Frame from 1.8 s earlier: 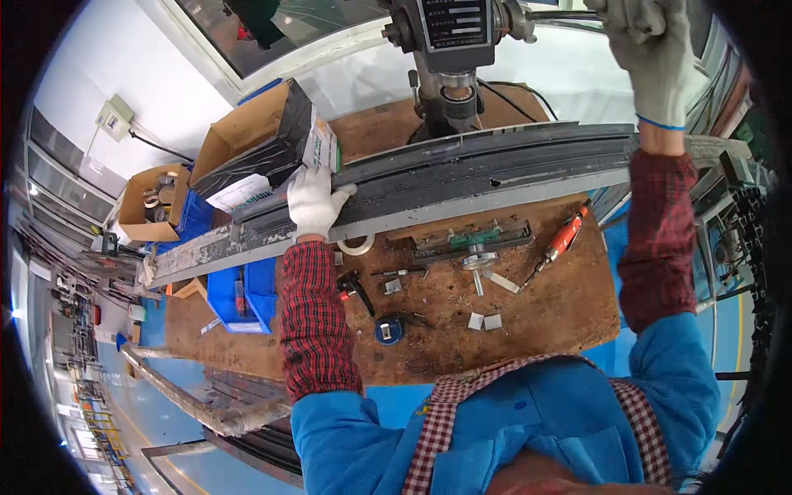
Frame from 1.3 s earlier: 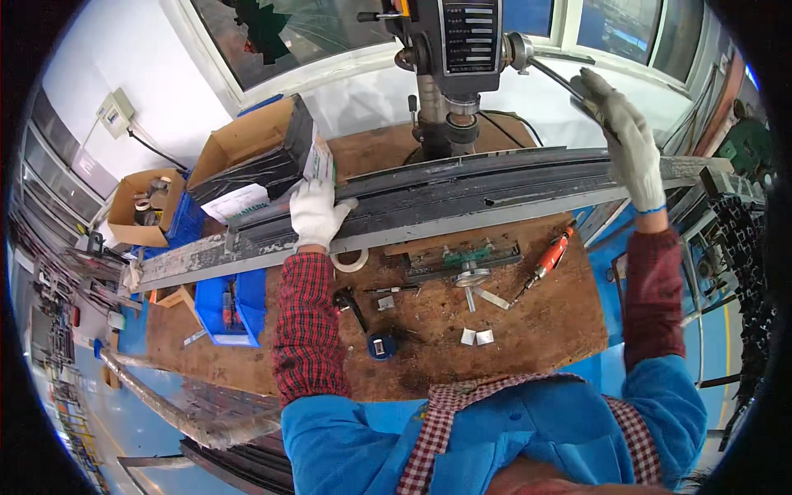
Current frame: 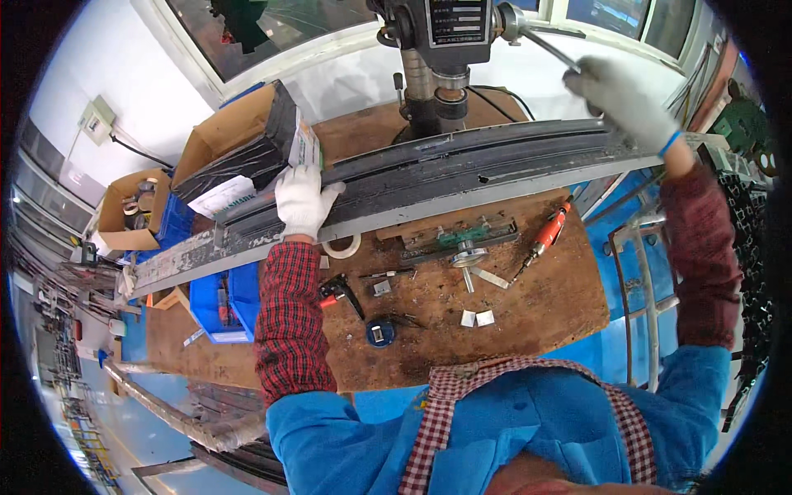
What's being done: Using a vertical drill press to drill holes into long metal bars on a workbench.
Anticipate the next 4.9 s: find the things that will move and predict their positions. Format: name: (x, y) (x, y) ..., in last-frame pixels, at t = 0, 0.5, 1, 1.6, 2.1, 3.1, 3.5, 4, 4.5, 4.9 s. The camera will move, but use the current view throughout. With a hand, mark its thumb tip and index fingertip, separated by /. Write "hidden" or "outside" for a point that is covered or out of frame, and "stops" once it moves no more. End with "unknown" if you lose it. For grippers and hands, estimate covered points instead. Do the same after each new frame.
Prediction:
drill press feed lever: (554, 52) outside (527, 24) (526, 72) (534, 75) outside outside stops
long dark metal bar: (427, 162) (435, 157) (413, 167) (422, 164) (427, 161) (435, 161) (434, 161) (465, 149) (469, 149) (480, 164)
left hand: (335, 187)/(315, 180) (333, 183)/(314, 176) (319, 197)/(300, 190) (337, 185)/(318, 176) (366, 144)/(358, 155) (359, 160)/(344, 149) (300, 199)/(286, 181) (313, 192)/(298, 175) (311, 189)/(296, 175) (298, 203)/(285, 184)
right hand: (571, 80)/(576, 88) outside (566, 25)/(573, 16) (531, 109)/(535, 100) (537, 114)/(540, 108) outside (605, 62)/(604, 68) (576, 144)/(580, 122) (575, 139)/(582, 120) (583, 134)/(589, 135)

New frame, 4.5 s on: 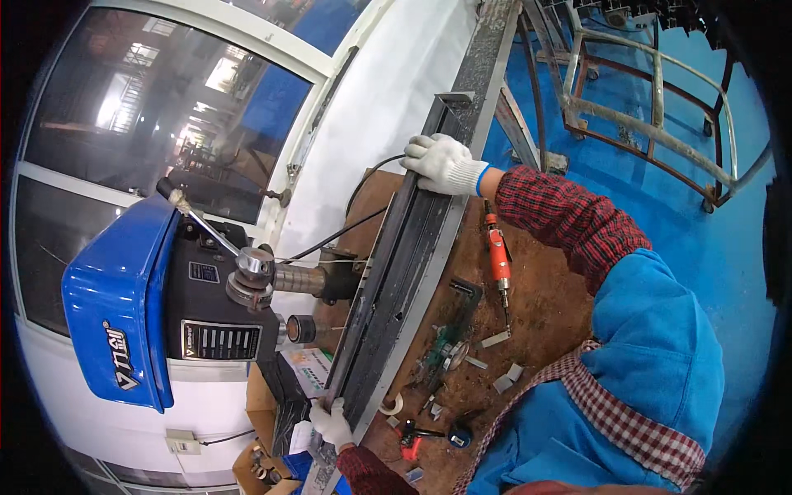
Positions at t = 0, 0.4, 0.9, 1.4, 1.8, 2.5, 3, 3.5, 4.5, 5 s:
drill press feed lever: (204, 224) (204, 224) (204, 224) (204, 224) (204, 224) (204, 224) (204, 224) (204, 224) (246, 180) (269, 159)
long dark metal bar: (377, 295) (393, 298) (404, 304) (406, 299) (407, 308) (404, 331) (402, 306) (376, 291) (379, 318) (376, 300)
left hand: (337, 403)/(323, 401) (339, 416)/(323, 413) (343, 421)/(327, 415) (340, 420)/(324, 414) (345, 423)/(327, 416) (351, 417)/(332, 413) (343, 421)/(328, 416) (342, 410)/(328, 409) (346, 392)/(333, 396) (345, 387)/(331, 392)
right hand: (424, 180)/(409, 161) (418, 181)/(424, 170) (452, 134)/(448, 133) (449, 137)/(443, 142) (450, 151)/(442, 157) (455, 147)/(448, 155) (413, 248)/(411, 223) (407, 232)/(399, 209) (131, 179)/(155, 193) (216, 54)/(223, 82)

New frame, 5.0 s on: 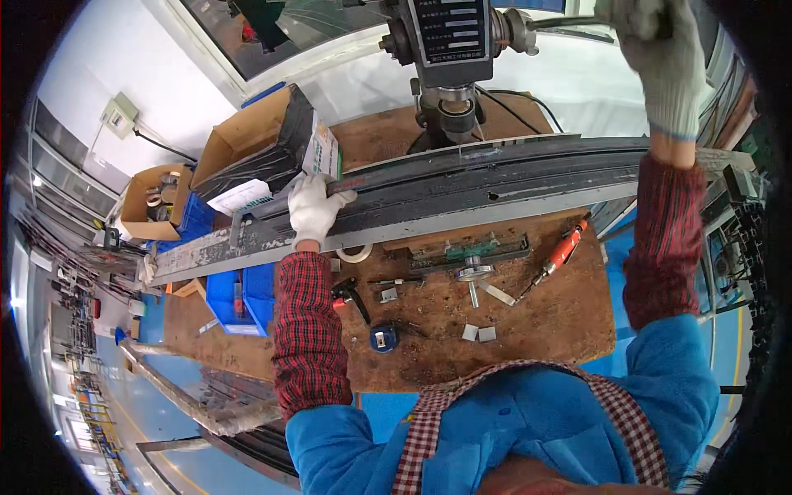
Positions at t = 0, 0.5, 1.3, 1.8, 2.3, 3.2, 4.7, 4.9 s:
drill press feed lever: (574, 21) (538, 51) (542, 90) (531, 81) outside outside stops
long dark metal bar: (452, 172) (430, 184) (442, 185) (435, 178) (433, 183) (478, 253) hidden hidden
left hand: (338, 206)/(317, 198) (337, 205)/(316, 200) (337, 212)/(318, 201) (338, 203)/(320, 192) (341, 205)/(324, 192) (351, 396)/(329, 359) unknown
right hand: outside (660, 75)/(622, 52) (536, 127)/(538, 139) (536, 112)/(543, 116) outside (437, 327)/(436, 330) unknown

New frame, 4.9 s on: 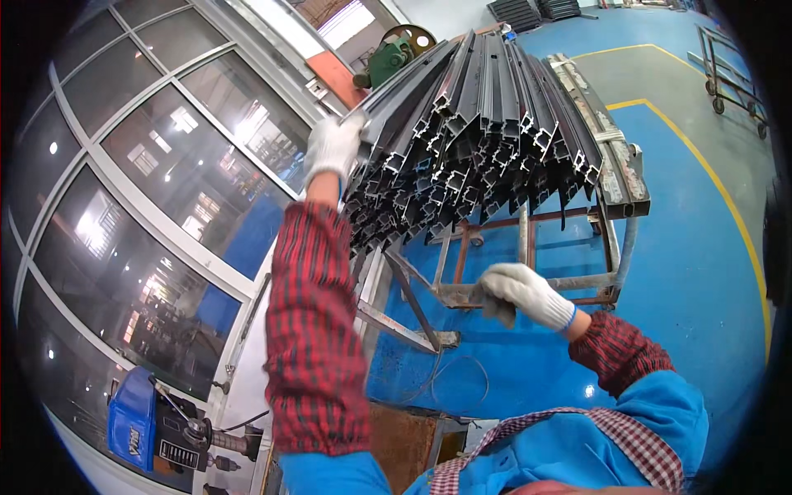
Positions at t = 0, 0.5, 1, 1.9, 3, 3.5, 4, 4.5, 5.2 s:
left hand: (366, 120)/(359, 144) (430, 297)/(410, 272) outside unknown
right hand: (487, 282)/(481, 298) (491, 379)/(495, 389) outside/(493, 493) outside outside outside (362, 449)/(341, 445) (382, 354)/(356, 349) (313, 386)/(290, 381)

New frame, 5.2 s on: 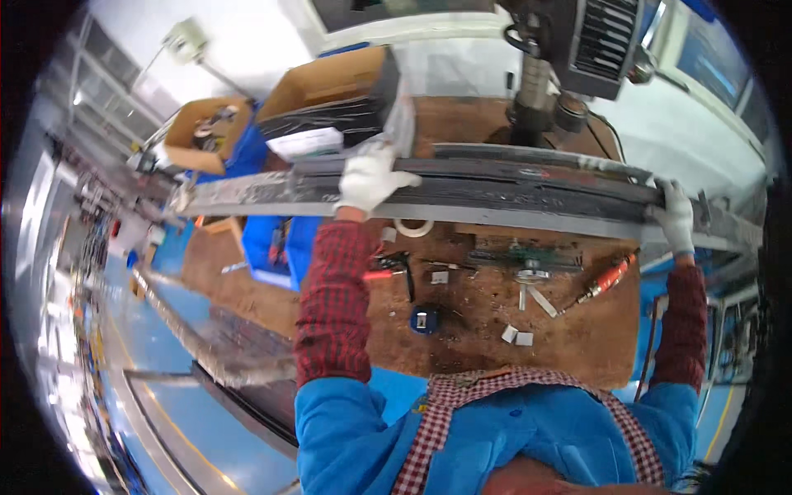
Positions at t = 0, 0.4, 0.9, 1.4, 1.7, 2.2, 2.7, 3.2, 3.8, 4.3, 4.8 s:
drill press feed lever: (656, 22) hidden hidden hidden (682, 71) (679, 118) (665, 121) (637, 117) (670, 111) (663, 120) (624, 116)
long dark metal bar with red marks: (495, 183) (519, 174) (516, 174) (519, 174) (521, 173) (522, 172) (524, 173) (523, 174) (530, 168) (525, 169) (521, 173)
left hand: (412, 180)/(390, 152) (388, 180)/(369, 158) (411, 176)/(389, 156) (423, 173)/(397, 155) (423, 172)/(394, 159) (429, 169)/(400, 156) (427, 172)/(401, 157) (426, 173)/(402, 156) (420, 168)/(396, 156) (436, 136)/(420, 137) (464, 134)/(442, 147)
right hand: (657, 216)/(658, 181) (654, 204)/(661, 169) (672, 96)/(661, 74) unknown

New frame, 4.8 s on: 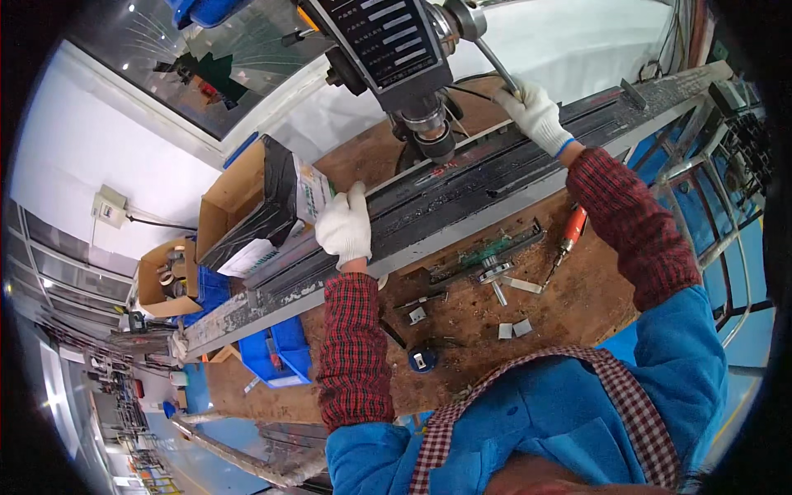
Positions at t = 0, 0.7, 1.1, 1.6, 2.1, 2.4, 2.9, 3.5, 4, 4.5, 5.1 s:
drill press feed lever: (497, 67) (525, 54) outside outside outside outside hidden hidden (505, 2) (526, 46) (522, 66)
long dark metal bar with red marks: (431, 188) (428, 189) (426, 186) (429, 177) (452, 172) (446, 179) stops
left hand: (358, 188)/(350, 207) (370, 186)/(365, 205) (369, 179)/(362, 196) (337, 247)/(318, 232) (328, 250)/(306, 229) (324, 253)/(306, 241) (345, 242)/(325, 235) (350, 233)/(328, 230) (358, 225)/(333, 225) (361, 218)/(338, 222) (363, 228)/(339, 226)
right hand: (498, 96)/(504, 100) (562, 91)/(561, 59) outside (605, 55)/(600, 49) (606, 95)/(600, 87) (617, 93)/(607, 81) outside outside unknown

